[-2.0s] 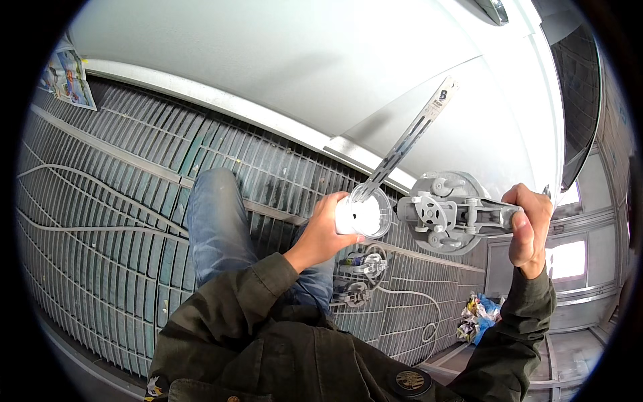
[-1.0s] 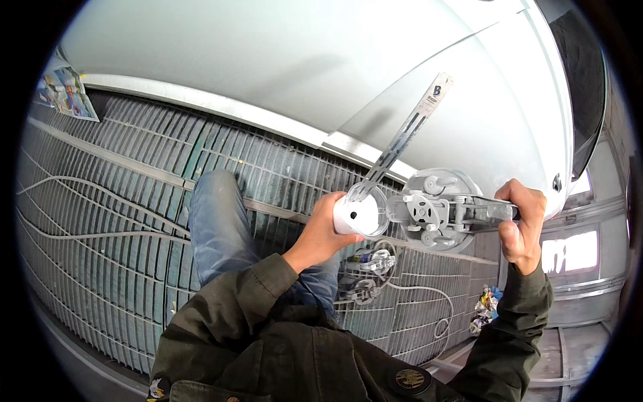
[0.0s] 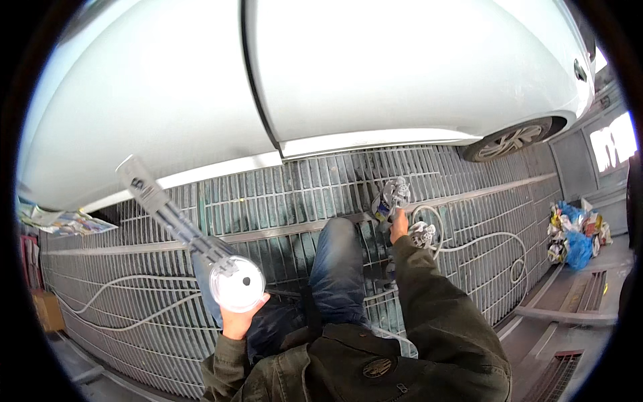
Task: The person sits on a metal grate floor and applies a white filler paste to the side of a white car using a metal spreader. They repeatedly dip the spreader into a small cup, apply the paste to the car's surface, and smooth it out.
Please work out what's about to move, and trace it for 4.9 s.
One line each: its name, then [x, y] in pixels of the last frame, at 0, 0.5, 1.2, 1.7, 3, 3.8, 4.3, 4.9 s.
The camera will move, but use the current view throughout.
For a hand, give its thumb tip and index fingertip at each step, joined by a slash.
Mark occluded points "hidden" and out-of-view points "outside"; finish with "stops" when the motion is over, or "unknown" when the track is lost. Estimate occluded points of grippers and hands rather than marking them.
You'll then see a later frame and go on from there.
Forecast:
clear plastic mixing cup: [237, 283] [253, 273] [292, 259] [327, 228] [341, 217] [343, 215] [342, 221] [269, 244]
metal paint mixing stick: [173, 216] [180, 204] [258, 174] [323, 140] [341, 105] [344, 103] [340, 113] [231, 160]
paint can with gray pouring lid: [406, 273] [406, 273] [422, 285] [442, 237] [414, 212] [412, 208] [417, 208] [414, 293]
left hand: [267, 298]/[241, 268] [286, 290]/[258, 249] [313, 280]/[291, 243] [337, 255]/[317, 216] [349, 247]/[321, 203] [351, 245]/[319, 203] [349, 250]/[323, 206] [294, 269]/[280, 236]
right hand: [398, 206]/[391, 209] [369, 286]/[362, 294] [449, 261]/[436, 274] [479, 270]/[511, 235] [538, 212]/[531, 186] [517, 213]/[530, 173] [536, 206]/[531, 181] [432, 277]/[420, 281]

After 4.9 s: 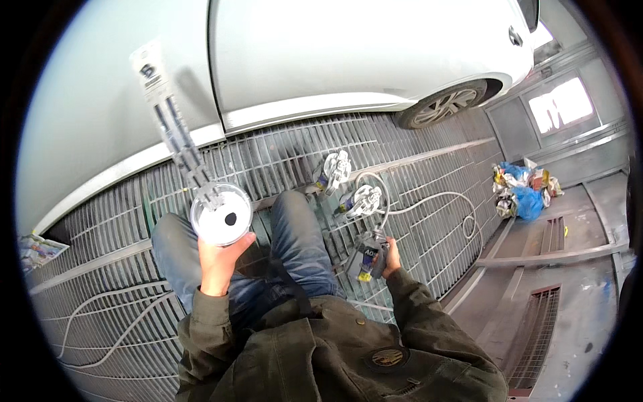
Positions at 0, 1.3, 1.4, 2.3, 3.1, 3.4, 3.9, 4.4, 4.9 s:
clear plastic mixing cup: [221, 215] [272, 230] [269, 224] [263, 185] [271, 187] [273, 189] [272, 187] [264, 177] [252, 158]
metal paint mixing stick: [176, 131] [276, 124] [296, 111] [439, 91] [429, 99] [427, 99] [424, 99] [429, 70] [444, 19]
paint can with gray pouring lid: [373, 257] [364, 242] stops
left hand: [251, 238]/[230, 205] [287, 254]/[259, 209] [284, 249]/[258, 206] [285, 212]/[254, 174] [290, 216]/[260, 176] [291, 216]/[262, 175] [291, 216]/[261, 174] [285, 207]/[256, 167] [274, 198]/[248, 151]
right hand: [388, 236]/[377, 243] [269, 191]/[272, 173] [276, 184]/[276, 167] [415, 108]/[413, 87] [395, 121]/[395, 103] unknown

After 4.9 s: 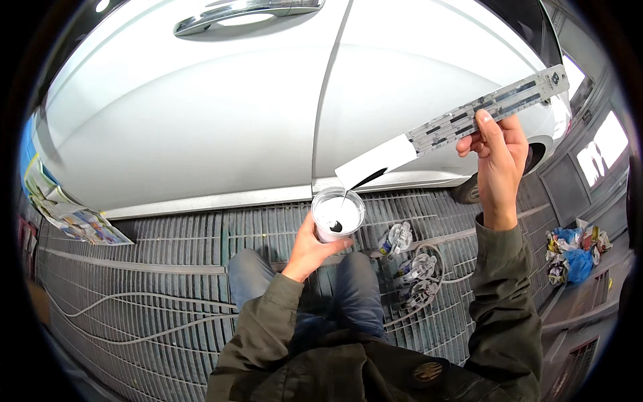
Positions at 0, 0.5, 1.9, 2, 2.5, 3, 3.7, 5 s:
clear plastic mixing cup: [338, 214] [332, 232] [334, 250] [333, 250] [335, 244] [338, 244] [339, 248] [333, 252]
metal paint mixing stick: [454, 125] [431, 151] [369, 196] [378, 188] [390, 180] [382, 190] [371, 203] [407, 201]
left hand: [351, 244]/[335, 209] [341, 259]/[331, 227] [348, 271]/[327, 235] [350, 268]/[327, 232] [348, 266]/[327, 232] [349, 263]/[329, 231] [349, 267]/[333, 234] [343, 261]/[325, 233]
right hand: [486, 113]/[477, 113] [444, 144]/[437, 134] [355, 222]/[355, 212] [356, 223]/[356, 213] [365, 213]/[365, 203] [358, 229]/[356, 216] [353, 234]/[352, 223] [367, 231]/[371, 223]

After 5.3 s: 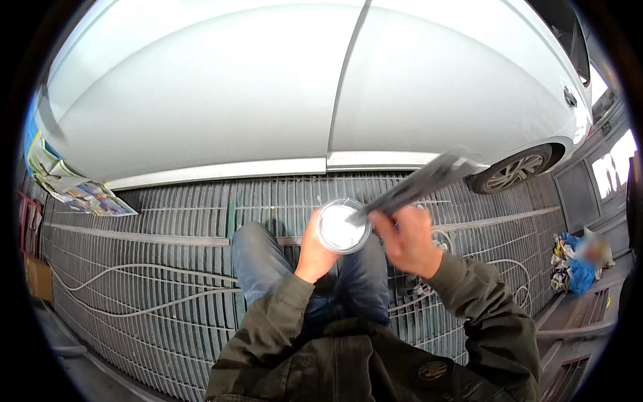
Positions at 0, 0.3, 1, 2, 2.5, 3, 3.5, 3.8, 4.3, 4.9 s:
metal paint mixing stick: [409, 188] [404, 196] [414, 175] [405, 181] [390, 212] [410, 191] [408, 184] [399, 193] [412, 188] [397, 201]
right hand: [377, 213]/[379, 205] [367, 224]/[368, 214] [378, 210]/[378, 201] [361, 217]/[362, 213] [354, 227]/[355, 219] [359, 222]/[360, 215] [359, 224]/[360, 219] [360, 222]/[360, 215] [365, 217]/[368, 212] [365, 215]/[364, 212]

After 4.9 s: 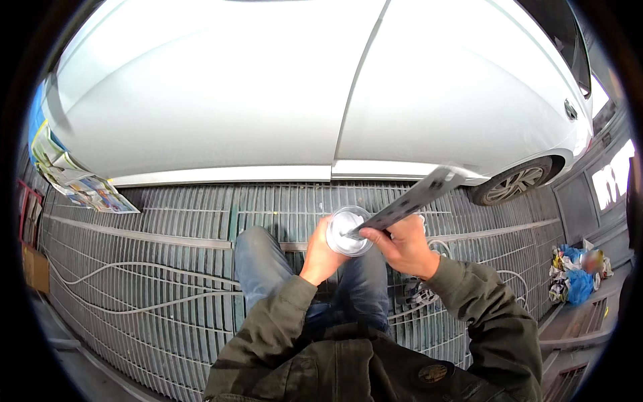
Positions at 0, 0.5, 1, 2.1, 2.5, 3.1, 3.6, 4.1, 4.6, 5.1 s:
clear plastic mixing cup: [350, 232] [342, 232] [348, 229] [348, 230] [347, 231] [353, 226] [344, 222] [353, 198] [361, 117] [357, 114]
metal paint mixing stick: [402, 207] [411, 180] [418, 181] [420, 177] [409, 185] [406, 177] [390, 181] [399, 139] [414, 35] [397, 29]
left hand: [360, 246]/[343, 215] [349, 247]/[332, 216] [352, 246]/[331, 219] [354, 246]/[332, 220] [356, 250]/[336, 218] [354, 248]/[341, 215] [361, 241]/[339, 205] [362, 220]/[342, 190] [376, 137]/[349, 113] [374, 129]/[348, 109]
right hand: [370, 220]/[370, 217] [365, 217]/[367, 211] [374, 208]/[375, 206] [375, 209]/[376, 203] [367, 218]/[367, 215] [369, 207]/[374, 203] [362, 210]/[364, 202] [372, 174]/[378, 176] [396, 58]/[407, 71] [382, 49]/[392, 59]

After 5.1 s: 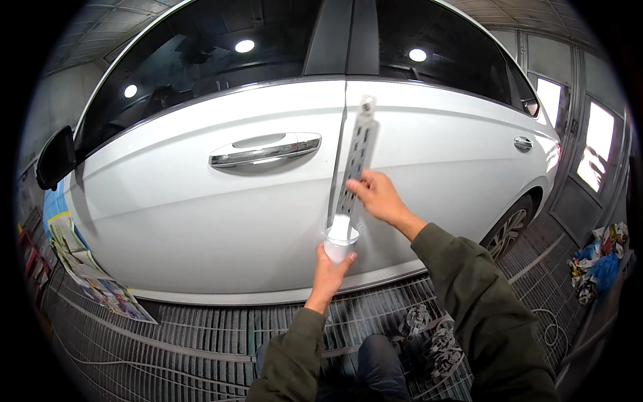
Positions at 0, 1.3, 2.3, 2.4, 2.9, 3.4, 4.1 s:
metal paint mixing stick: [355, 169] [353, 171] [362, 164] [353, 173] [350, 143] [348, 152] [345, 174]
right hand: [347, 190]/[357, 195] [349, 193]/[362, 201] [355, 183]/[369, 194] [352, 191]/[364, 201] [348, 142]/[356, 154] [345, 135]/[351, 147] [347, 135]/[346, 145]

